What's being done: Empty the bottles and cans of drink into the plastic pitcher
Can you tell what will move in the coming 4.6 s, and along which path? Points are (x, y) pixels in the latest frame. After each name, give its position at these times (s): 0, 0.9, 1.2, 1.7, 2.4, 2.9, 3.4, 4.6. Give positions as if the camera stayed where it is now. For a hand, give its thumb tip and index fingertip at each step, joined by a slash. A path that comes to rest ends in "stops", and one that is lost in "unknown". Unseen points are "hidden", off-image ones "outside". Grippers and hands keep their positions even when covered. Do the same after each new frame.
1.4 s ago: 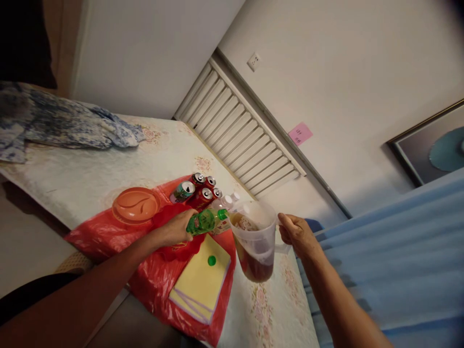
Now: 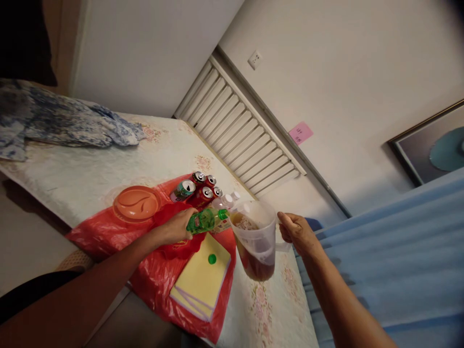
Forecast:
clear plastic pitcher: (255, 241) (255, 242) (255, 242) (255, 242) (253, 243) (238, 235) (203, 214) (203, 215)
green tea bottle: (205, 221) (206, 221) (206, 221) (205, 221) (206, 221) (200, 202) (176, 180) (192, 255)
green bottle cap: (212, 259) (212, 259) (212, 259) (212, 259) (212, 259) (212, 259) (212, 259) (227, 270)
left hand: (189, 236)/(198, 221) (189, 235)/(197, 223) (188, 235)/(197, 222) (187, 235)/(196, 222) (187, 235)/(198, 220) (194, 218)/(194, 198) (180, 197)/(168, 180) (196, 277)/(183, 248)
right hand: (277, 211)/(288, 228) (276, 212)/(286, 229) (276, 212)/(286, 229) (275, 212)/(286, 229) (274, 214)/(286, 232) (279, 220)/(283, 238) (238, 216)/(239, 230) (222, 270)/(221, 263)

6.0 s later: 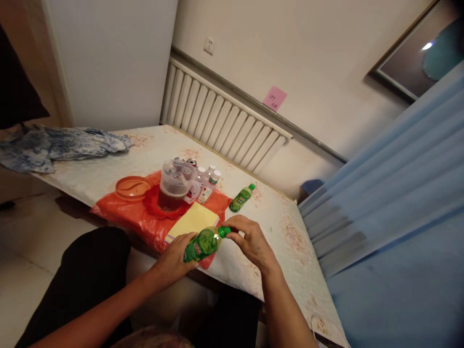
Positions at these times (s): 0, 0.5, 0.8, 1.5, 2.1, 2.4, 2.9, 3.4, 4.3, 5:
green tea bottle: (204, 245) (205, 246) (205, 242) (207, 237) (226, 236) (246, 230) (256, 217) (253, 207) stops
green bottle cap: (225, 231) (229, 232) (226, 227) (224, 219) (247, 213) (265, 213) (271, 204) (266, 196) stops
left hand: (195, 261)/(199, 236) (195, 263)/(200, 238) (197, 260)/(200, 235) (202, 257)/(206, 234) (212, 241)/(215, 225) (203, 227)/(204, 226) (197, 227)/(199, 227) stops
right hand: (224, 233)/(220, 228) (223, 235)/(223, 231) (228, 231)/(231, 215) (217, 244)/(221, 222) (227, 241)/(229, 231) (244, 233)/(248, 230) (253, 217)/(257, 218) (250, 207)/(256, 208) (243, 215)/(247, 214) (244, 212)/(248, 212)

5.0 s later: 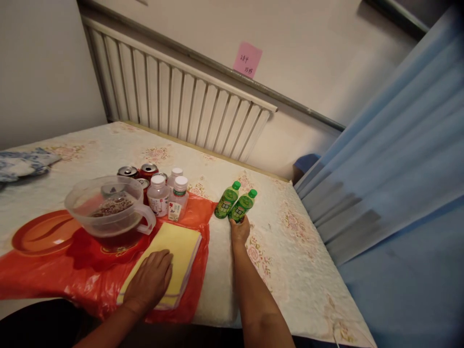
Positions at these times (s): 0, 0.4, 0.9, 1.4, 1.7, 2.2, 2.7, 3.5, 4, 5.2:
right hand: (233, 218)/(238, 216) (232, 218)/(237, 215) (232, 218)/(237, 216) (232, 218)/(237, 216) (232, 218)/(237, 216) (232, 219)/(238, 216) (232, 219)/(238, 215) (232, 220)/(239, 216) (231, 233)/(234, 229) (209, 246)/(212, 243)

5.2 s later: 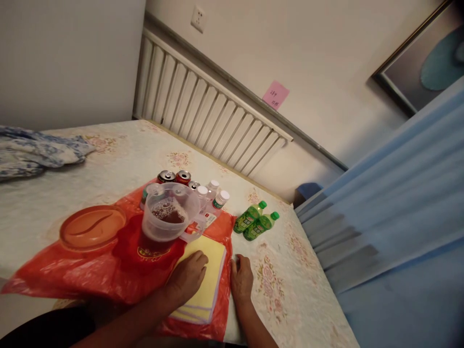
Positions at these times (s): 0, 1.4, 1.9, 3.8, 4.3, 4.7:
clear water bottle with green and white label: (213, 210) (213, 210) (213, 210) (218, 271) (216, 280) (211, 274)
left hand: (201, 267)/(207, 268) (200, 271)/(203, 269) (200, 271)/(203, 269) (197, 303)/(207, 264) (189, 318)/(203, 278) unknown
right hand: (235, 260)/(235, 256) (234, 260)/(234, 258) (234, 231)/(238, 225) (204, 248)/(205, 257) (216, 219)/(203, 226) (197, 213)/(199, 230)

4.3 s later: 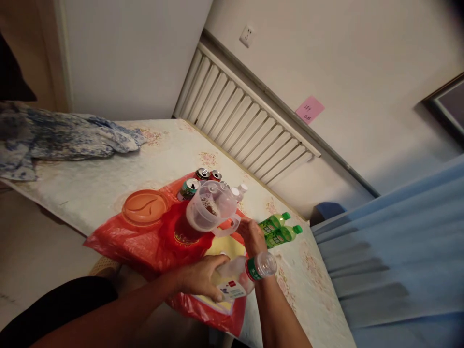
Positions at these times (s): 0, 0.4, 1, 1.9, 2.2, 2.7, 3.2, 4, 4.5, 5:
clear plastic pitcher: (207, 211) (205, 209) (249, 207) (276, 235) (276, 237) (277, 235) (277, 233) (280, 234) stops
clear water bottle with green and white label: (244, 275) (240, 268) (235, 257) (218, 216) (217, 216) (218, 218) stops
right hand: (251, 219)/(236, 223) (235, 210)/(234, 225) (291, 205)/(295, 220) (315, 208)/(322, 232) (310, 207)/(319, 227) (305, 202)/(318, 220) (302, 199)/(314, 218) stops

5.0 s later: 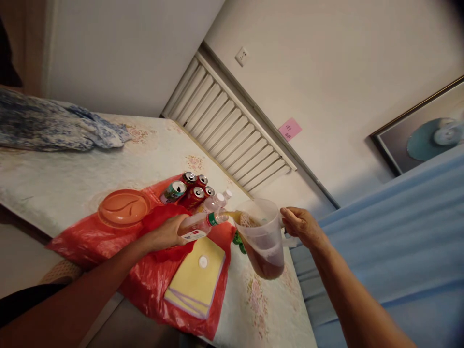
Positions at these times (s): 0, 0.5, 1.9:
clear plastic pitcher: (261, 239) (261, 239) (240, 241)
right hand: (279, 207)/(288, 223) (277, 208)/(286, 224) (275, 225)/(279, 240)

